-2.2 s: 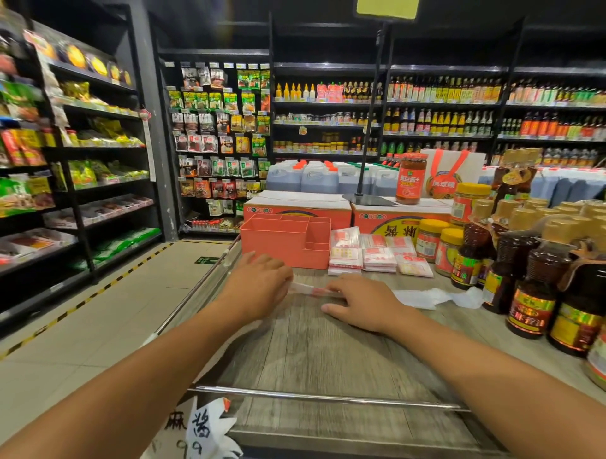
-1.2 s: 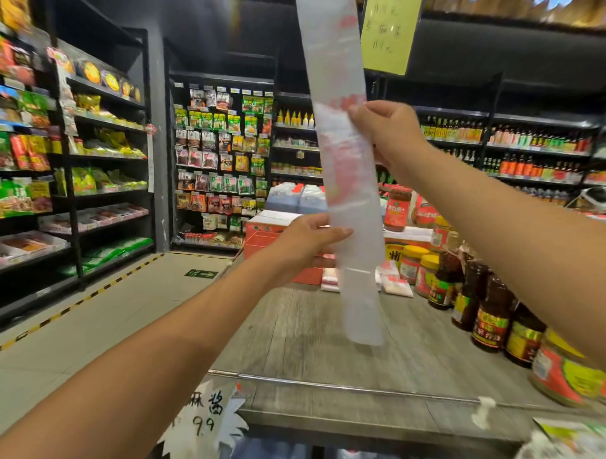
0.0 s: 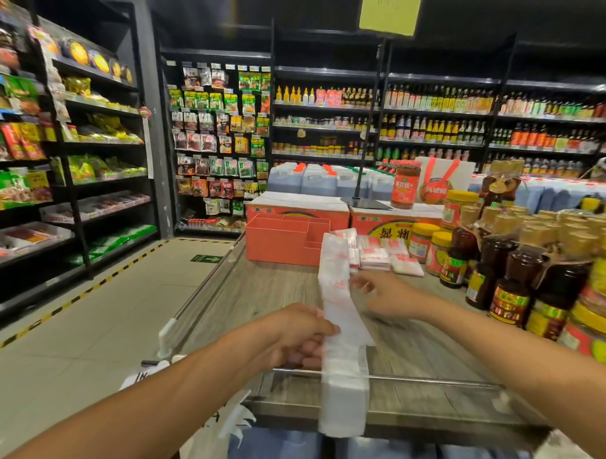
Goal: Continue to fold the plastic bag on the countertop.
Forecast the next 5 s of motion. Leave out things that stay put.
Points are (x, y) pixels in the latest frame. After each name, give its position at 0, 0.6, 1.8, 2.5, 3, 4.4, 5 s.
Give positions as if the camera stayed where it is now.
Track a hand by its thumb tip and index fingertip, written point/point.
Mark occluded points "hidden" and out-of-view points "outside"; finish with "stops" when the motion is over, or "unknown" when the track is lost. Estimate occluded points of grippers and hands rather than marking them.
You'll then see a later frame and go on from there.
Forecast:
white plastic bag with red print: (343, 331) (345, 342) (344, 292) (336, 289) stops
left hand: (337, 332)/(340, 330) (303, 318)/(318, 318) (330, 320)/(323, 293) (329, 318)/(318, 291) (329, 317)/(316, 305) (327, 316)/(327, 313) (325, 314)/(324, 310)
right hand: (364, 304)/(352, 287) (364, 332)/(348, 328) (358, 301)/(367, 323) (353, 308)/(366, 317) (348, 312)/(359, 314) (338, 282)/(345, 264) (350, 320)/(348, 303)

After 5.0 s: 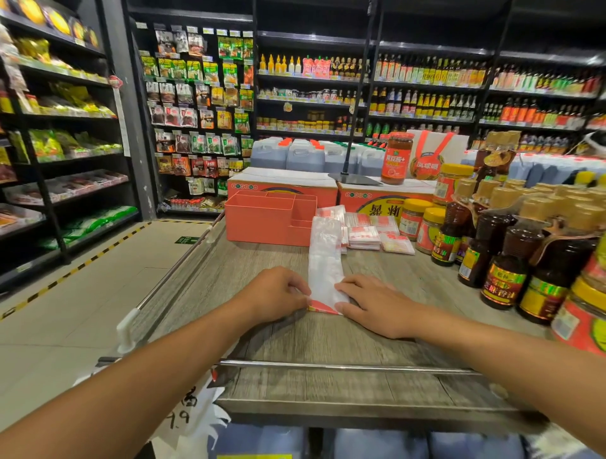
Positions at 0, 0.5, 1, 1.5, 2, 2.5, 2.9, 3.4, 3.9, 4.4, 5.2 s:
left hand: (310, 297)/(309, 293) (332, 321)/(330, 290) (332, 320)/(330, 292) (305, 300)/(314, 270) (307, 297)/(314, 286) (308, 293)/(308, 280) (310, 292)/(304, 273) (308, 296)/(316, 278) (314, 301)/(320, 288) (306, 300)/(310, 275) (297, 284)/(308, 274)
right hand: (338, 303)/(336, 285) (338, 303)/(334, 280) (337, 311)/(336, 281) (339, 291)/(332, 276) (339, 294)/(333, 295) (340, 286)/(344, 293) (338, 291)/(341, 278) (338, 287)/(341, 270) (330, 298)/(332, 277) (331, 283)/(344, 297) (340, 283)/(335, 283)

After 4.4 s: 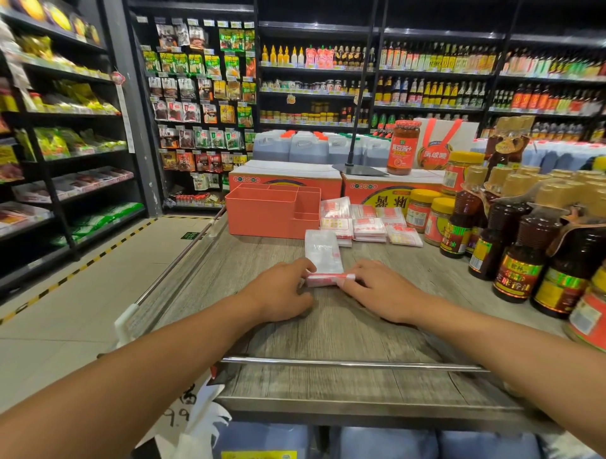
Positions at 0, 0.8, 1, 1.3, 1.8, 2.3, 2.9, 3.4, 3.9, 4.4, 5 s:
white plastic bag with red print: (325, 265) (326, 272) (326, 274) (326, 276) (327, 276) (326, 273) (326, 275) (323, 277) (323, 280) stops
left hand: (310, 294)/(314, 268) (300, 278)/(312, 268) (302, 278)/(308, 259) (304, 275)/(307, 262) (309, 294)/(314, 268) (303, 275)/(309, 278) (312, 282)/(306, 263) (312, 283)/(306, 254) (325, 295)/(319, 266) stops
right hand: (336, 276)/(349, 291) (344, 276)/(340, 276) (345, 275)/(346, 280) (343, 279)/(340, 262) (331, 297)/(333, 278) (338, 286)/(334, 281) (340, 275)/(340, 277) (338, 285)/(331, 274) (330, 295)/(325, 266) (327, 296)/(323, 267) (319, 292)/(323, 267)

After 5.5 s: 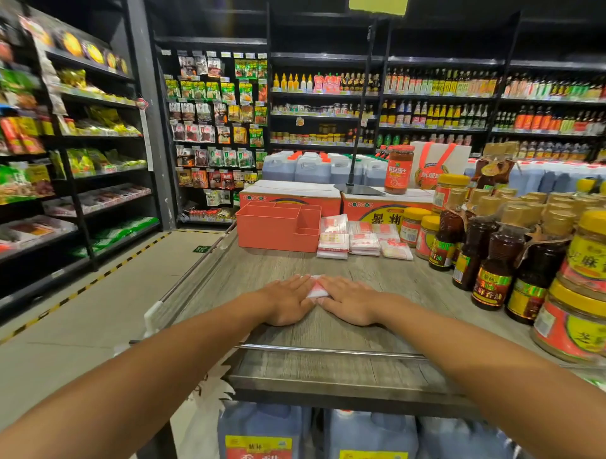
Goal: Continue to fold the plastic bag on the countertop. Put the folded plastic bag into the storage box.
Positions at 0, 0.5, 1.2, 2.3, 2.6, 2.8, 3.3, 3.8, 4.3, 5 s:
white plastic bag with red print: (317, 288) (313, 274) (303, 279) (275, 287) (284, 279) (291, 269) (295, 265) (295, 250) (299, 255) (299, 253)
left hand: (318, 297)/(313, 276) (309, 283)/(309, 265) (296, 300)/(299, 282) (264, 300)/(278, 285) (271, 285)/(283, 273) (278, 272)/(289, 264) (282, 266)/(291, 262) (290, 240)/(295, 247) (296, 253)/(299, 257) (296, 250)/(300, 255)
right hand: (317, 297)/(319, 275) (313, 284)/(315, 264) (303, 277)/(307, 276) (280, 287)/(281, 284) (295, 281)/(289, 280) (301, 272)/(300, 268) (306, 267)/(307, 268) (309, 255)/(309, 256) (363, 229)/(365, 226) (343, 247)/(352, 246)

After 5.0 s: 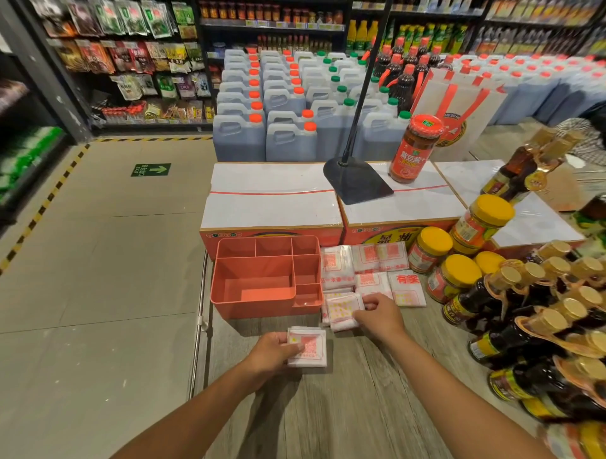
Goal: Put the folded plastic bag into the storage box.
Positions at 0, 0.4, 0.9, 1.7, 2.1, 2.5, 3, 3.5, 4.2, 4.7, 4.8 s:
white plastic bag with red print: (308, 347) (305, 355) (264, 332) (163, 293) (172, 289) (185, 280) (227, 266) (264, 281) (263, 291) (266, 289) (274, 290)
folded plastic bag with yellowish print: (345, 310) (349, 315) (319, 278) (240, 290) stops
left hand: (304, 347)/(307, 346) (300, 353)/(304, 352) (261, 328)/(267, 325) (162, 296)/(168, 289) (170, 292)/(176, 285) (183, 282)/(188, 276) (227, 266)/(232, 253) (227, 282)/(212, 251) (226, 281)/(213, 254) (226, 281)/(223, 260) (242, 285)/(245, 271)
right hand: (355, 316)/(363, 304) (363, 317)/(361, 315) (335, 276)/(334, 277) (253, 298)/(263, 288) (254, 297)/(260, 294) (252, 286)/(263, 290) (230, 255)/(230, 251) (271, 266)/(268, 265) (274, 278)/(273, 278) (266, 284)/(274, 280) (268, 275)/(272, 274)

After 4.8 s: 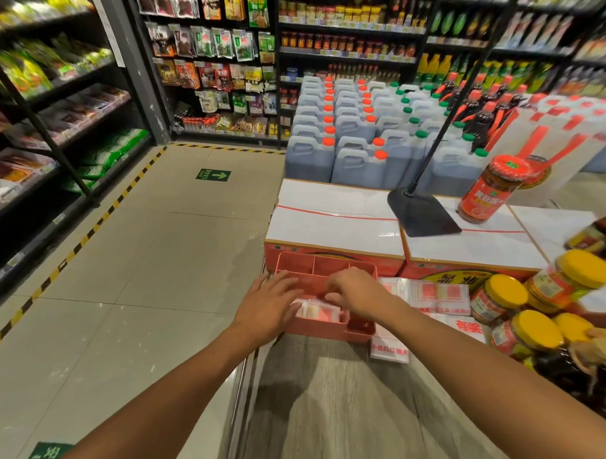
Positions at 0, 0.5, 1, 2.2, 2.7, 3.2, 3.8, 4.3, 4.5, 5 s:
folded plastic bag with a line of red text: (388, 347) (388, 347) (390, 344) (405, 340) (393, 338) (394, 340) (382, 318) (273, 275) (250, 276) (241, 281)
folded plastic bag with large red characters: (469, 328) (469, 328) (469, 328) (469, 328) (465, 335) (466, 349) (470, 313) (333, 288) (307, 296) (290, 302)
left hand: (300, 301)/(302, 288) (336, 312)/(310, 327) (336, 312)/(325, 322) (395, 337)/(396, 340) (383, 334)/(383, 337) (383, 336)/(382, 338) (371, 314)/(375, 316) (261, 278)/(265, 278) (239, 280)/(242, 281) (231, 284)/(234, 283)
right hand: (325, 296)/(328, 295) (408, 316)/(410, 313) (395, 347)/(412, 343) (418, 340)/(413, 336) (471, 356)/(486, 351) (466, 363)/(484, 364) (488, 315)/(483, 320) (345, 288)/(346, 296) (320, 297)/(323, 304) (303, 314)/(307, 309)

